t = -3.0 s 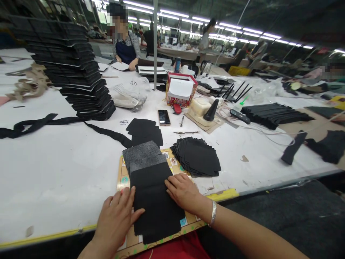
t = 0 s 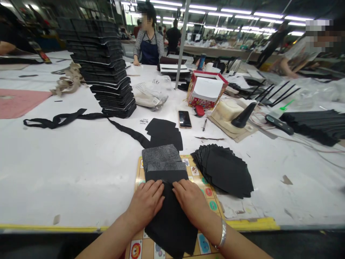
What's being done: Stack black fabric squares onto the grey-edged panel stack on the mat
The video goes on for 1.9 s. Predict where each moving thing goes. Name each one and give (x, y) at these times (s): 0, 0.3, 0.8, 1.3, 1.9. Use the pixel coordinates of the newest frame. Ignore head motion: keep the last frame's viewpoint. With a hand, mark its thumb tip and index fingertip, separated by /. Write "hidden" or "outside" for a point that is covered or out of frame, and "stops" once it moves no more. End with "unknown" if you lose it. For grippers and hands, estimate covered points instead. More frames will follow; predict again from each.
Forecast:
left hand: (162, 196)/(165, 186) (163, 196)/(165, 185) (160, 191)/(159, 179) (169, 200)/(169, 186) (173, 211)/(173, 189)
right hand: (175, 189)/(174, 188) (179, 194)/(171, 186) (176, 196)/(170, 188) (193, 205)/(185, 197) (196, 209)/(190, 201)

